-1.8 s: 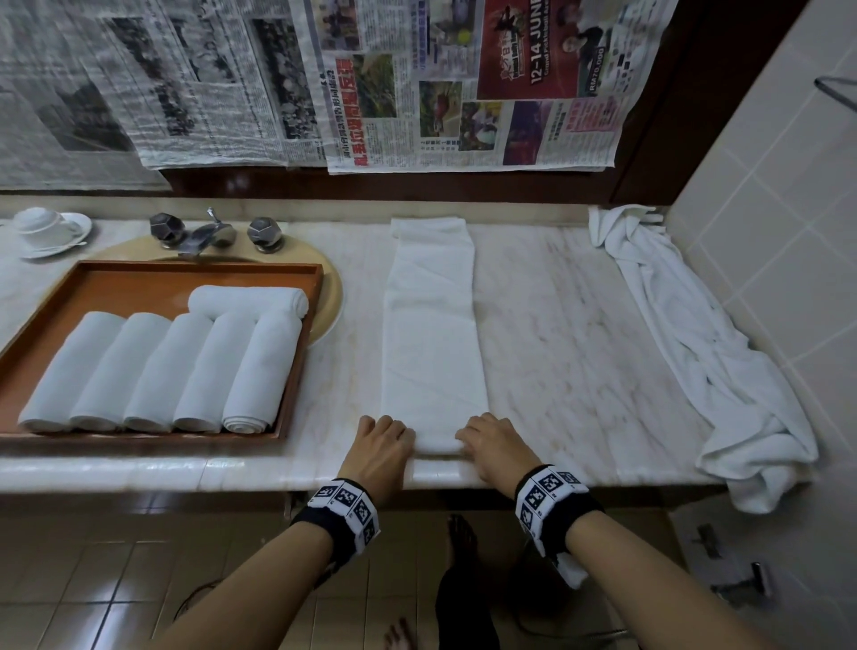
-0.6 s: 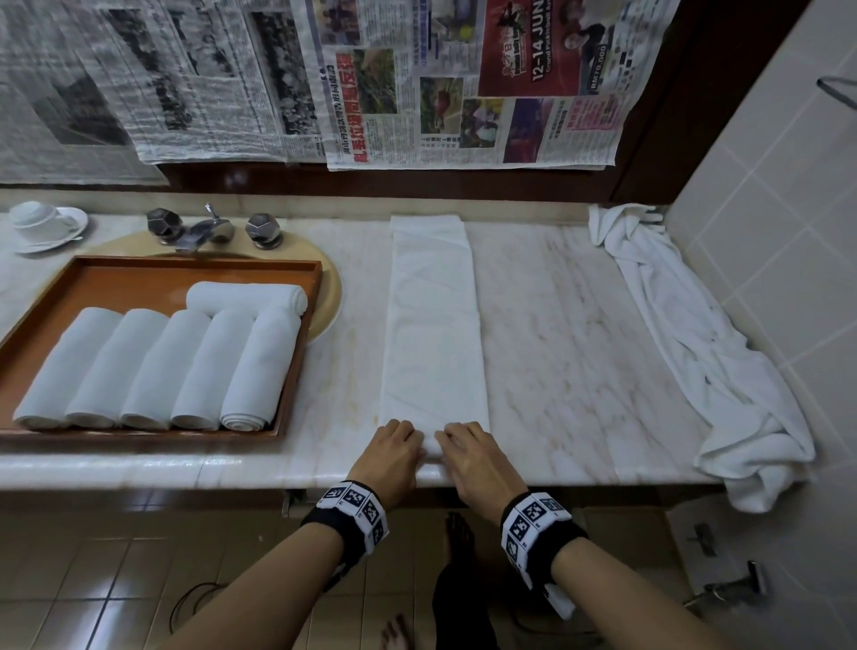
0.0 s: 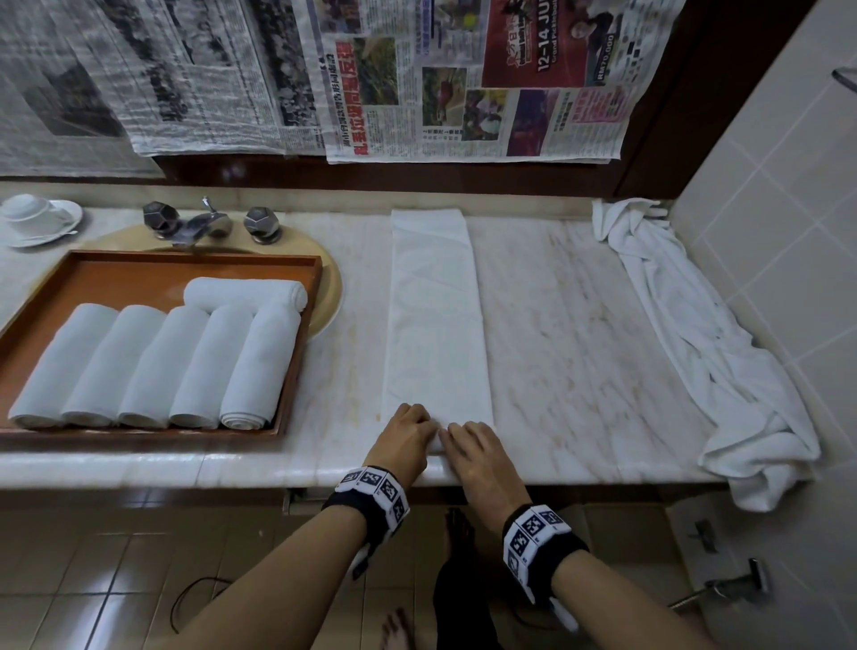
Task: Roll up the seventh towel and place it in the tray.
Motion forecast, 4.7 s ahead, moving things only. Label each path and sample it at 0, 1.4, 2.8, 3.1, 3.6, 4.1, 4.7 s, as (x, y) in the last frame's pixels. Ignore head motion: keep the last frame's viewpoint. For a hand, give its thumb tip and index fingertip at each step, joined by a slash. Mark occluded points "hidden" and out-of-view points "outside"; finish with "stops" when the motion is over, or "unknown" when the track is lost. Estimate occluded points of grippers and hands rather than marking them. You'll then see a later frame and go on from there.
white hand towel: (438, 332) (437, 334) (436, 347) (436, 341) (438, 344) (440, 356) (445, 358)
left hand: (415, 448)/(431, 441) (424, 466)/(436, 428) (421, 463)/(436, 420) (423, 414)/(437, 397) (424, 410)/(435, 398) (420, 433)/(437, 408) (420, 424)/(438, 399)
right hand: (464, 481)/(444, 437) (467, 443)/(445, 420) (457, 418)/(444, 403) (467, 425)/(452, 406) (466, 442)/(453, 404) (464, 425)/(455, 404) (462, 419)/(457, 392)

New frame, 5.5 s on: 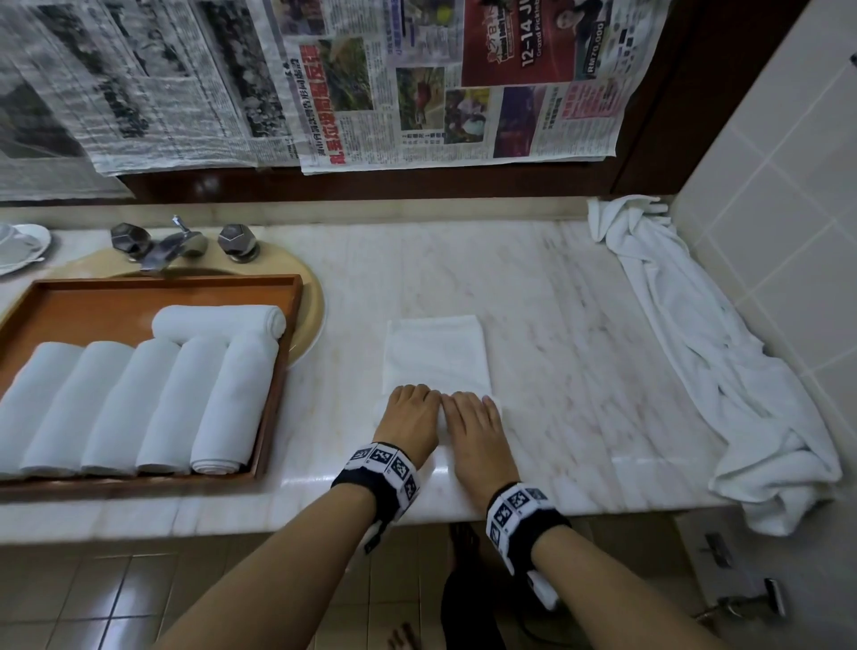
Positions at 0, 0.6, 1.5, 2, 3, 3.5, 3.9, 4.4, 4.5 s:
white hand towel: (437, 378) (436, 351) (442, 320) (422, 309) (105, 326) (89, 326) (66, 323) hidden hidden
left hand: (422, 416)/(439, 397) (429, 389)/(430, 354) (435, 358)/(425, 301) (409, 342)/(418, 310) (121, 336)/(133, 312) (122, 334)/(149, 318) (166, 311)/(197, 291) (607, 396)/(633, 405) (676, 419)/(698, 426)
right hand: (461, 441)/(448, 406) (460, 411)/(446, 369) (451, 359)/(450, 299) (421, 346)/(433, 318) (186, 347)/(216, 312) (180, 347)/(217, 312) (234, 342)/(248, 318) (643, 427)/(641, 406) (718, 461)/(714, 438)

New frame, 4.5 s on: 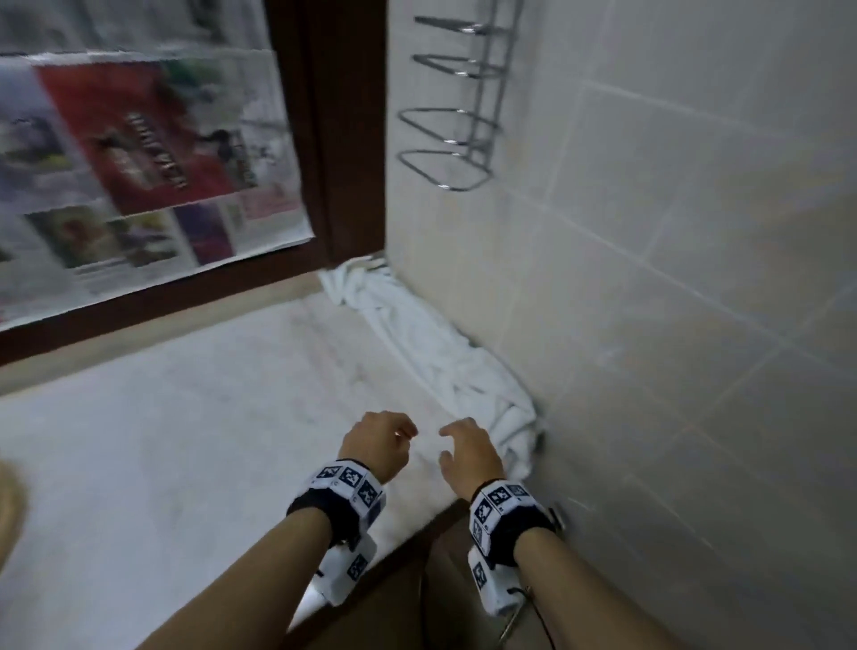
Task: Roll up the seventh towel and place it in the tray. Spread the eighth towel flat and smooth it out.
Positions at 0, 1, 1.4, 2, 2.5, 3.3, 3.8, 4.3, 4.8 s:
white hand towel: (442, 359) (459, 350) (224, 194) (42, 157) (110, 133) (68, 183) (59, 199) outside (210, 409)
left hand: (405, 436)/(425, 433) (366, 211)/(385, 210) outside unknown
right hand: (453, 450)/(447, 432) (443, 251)/(432, 237) outside outside outside outside outside unknown

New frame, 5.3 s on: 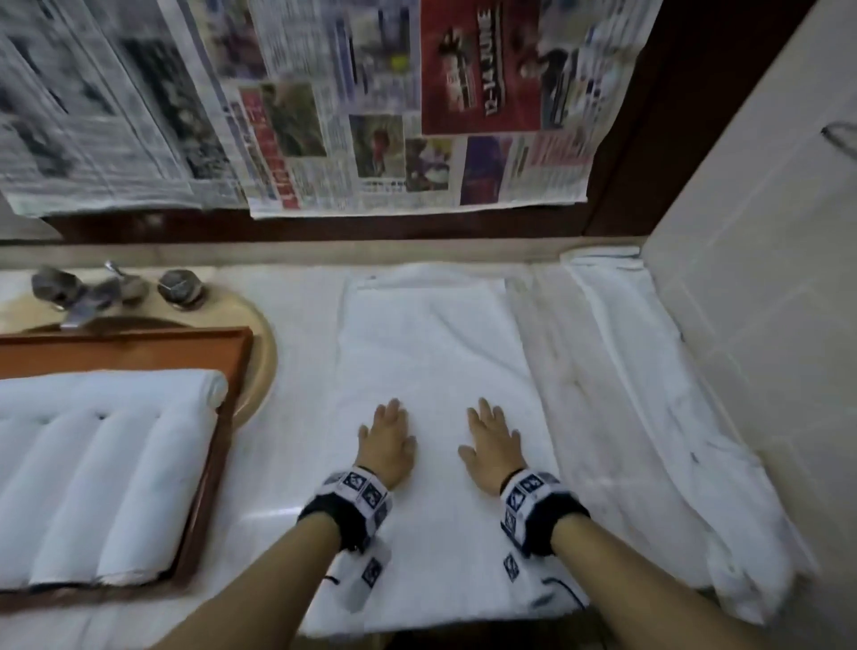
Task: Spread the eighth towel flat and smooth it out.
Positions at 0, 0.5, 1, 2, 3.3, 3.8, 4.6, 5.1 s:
white hand towel: (439, 442) (438, 430) (439, 432) (441, 431) (435, 410) (440, 391) (440, 390) (442, 380)
left hand: (408, 436)/(401, 405) (405, 447)/(395, 411) (339, 487)/(322, 450) (400, 536)/(385, 487) (430, 373)/(419, 350) (400, 338)/(390, 320) (424, 331)/(415, 313) (386, 306)/(372, 293)
right hand: (464, 444)/(472, 407) (478, 451)/(491, 415) (526, 488)/(551, 452) (482, 544)/(484, 493) (456, 379)/(459, 349) (477, 345)/(486, 319) (454, 341)/(456, 313) (478, 315)/(487, 290)

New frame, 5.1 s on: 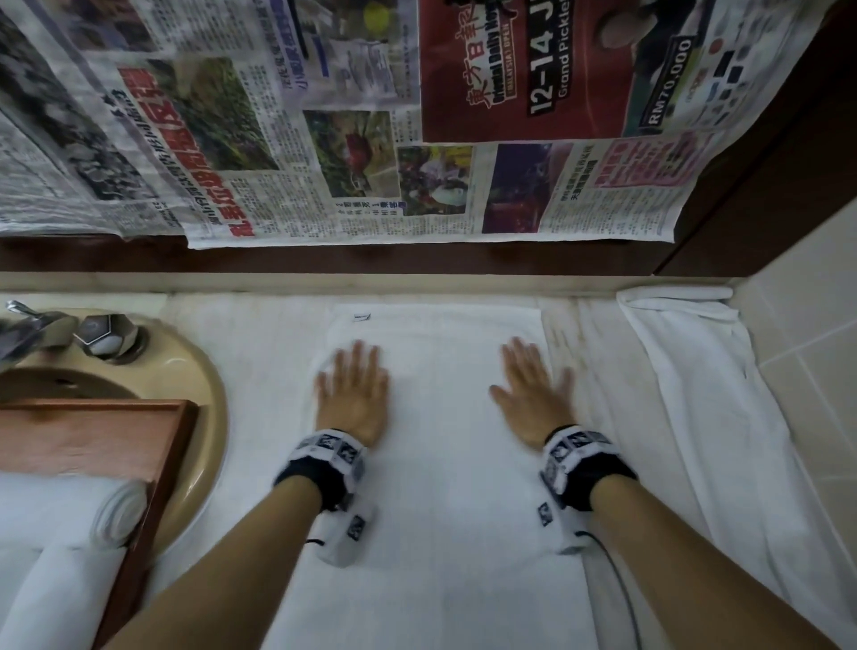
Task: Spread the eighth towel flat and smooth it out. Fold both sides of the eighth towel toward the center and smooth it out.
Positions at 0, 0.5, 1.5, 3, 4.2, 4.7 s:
white hand towel: (445, 476) (448, 455) (429, 552) (430, 525) (414, 542) (384, 545)
left hand: (375, 371)/(360, 346) (386, 334)/(366, 316) (325, 498)/(312, 454) (394, 441)/(392, 411) (474, 473)/(444, 502) (392, 430)/(396, 454)
right hand: (499, 383)/(514, 345) (488, 350)/(504, 313) (514, 510)/(539, 462) (448, 448)/(452, 403) (428, 309)/(409, 314) (404, 294)/(402, 295)

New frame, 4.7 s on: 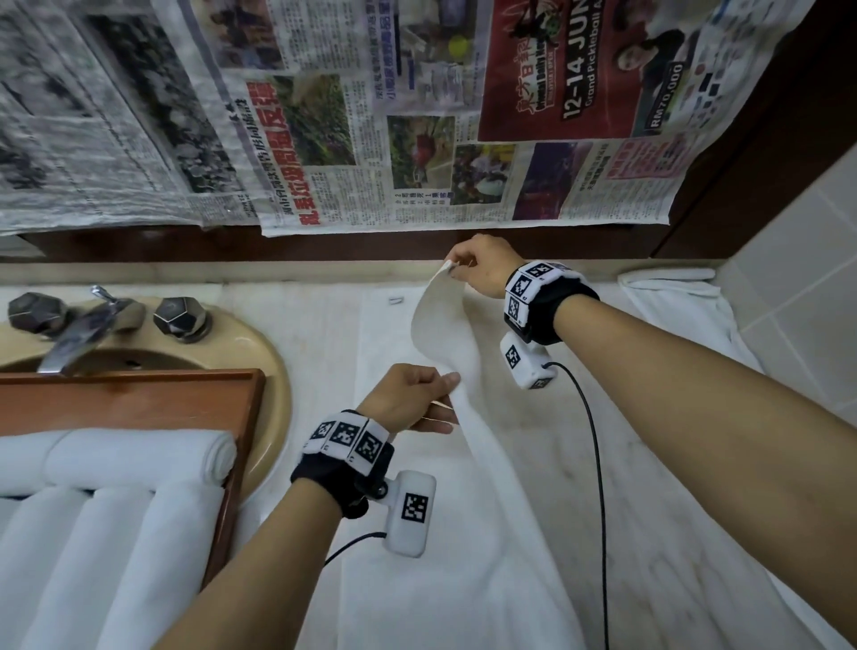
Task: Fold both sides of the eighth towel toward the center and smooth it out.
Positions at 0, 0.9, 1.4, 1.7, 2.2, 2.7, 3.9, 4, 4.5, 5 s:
white hand towel: (449, 476) (422, 441) (424, 431) (423, 425) (425, 455) (427, 504) (418, 551) (419, 558) (414, 560) (409, 558)
left hand: (455, 375)/(457, 397) (364, 385)/(362, 399) (363, 382)/(361, 401) (365, 385)/(367, 403) (366, 383)/(361, 407) (409, 436)/(398, 428) outside outside outside outside
right hand: (452, 270)/(448, 272) (411, 294)/(408, 293) (404, 298)/(403, 281) (390, 355)/(372, 327) (425, 369)/(414, 329) (470, 490)/(451, 481) (470, 632)/(465, 545) outside/(466, 540) outside/(465, 537) (440, 622)/(418, 564)

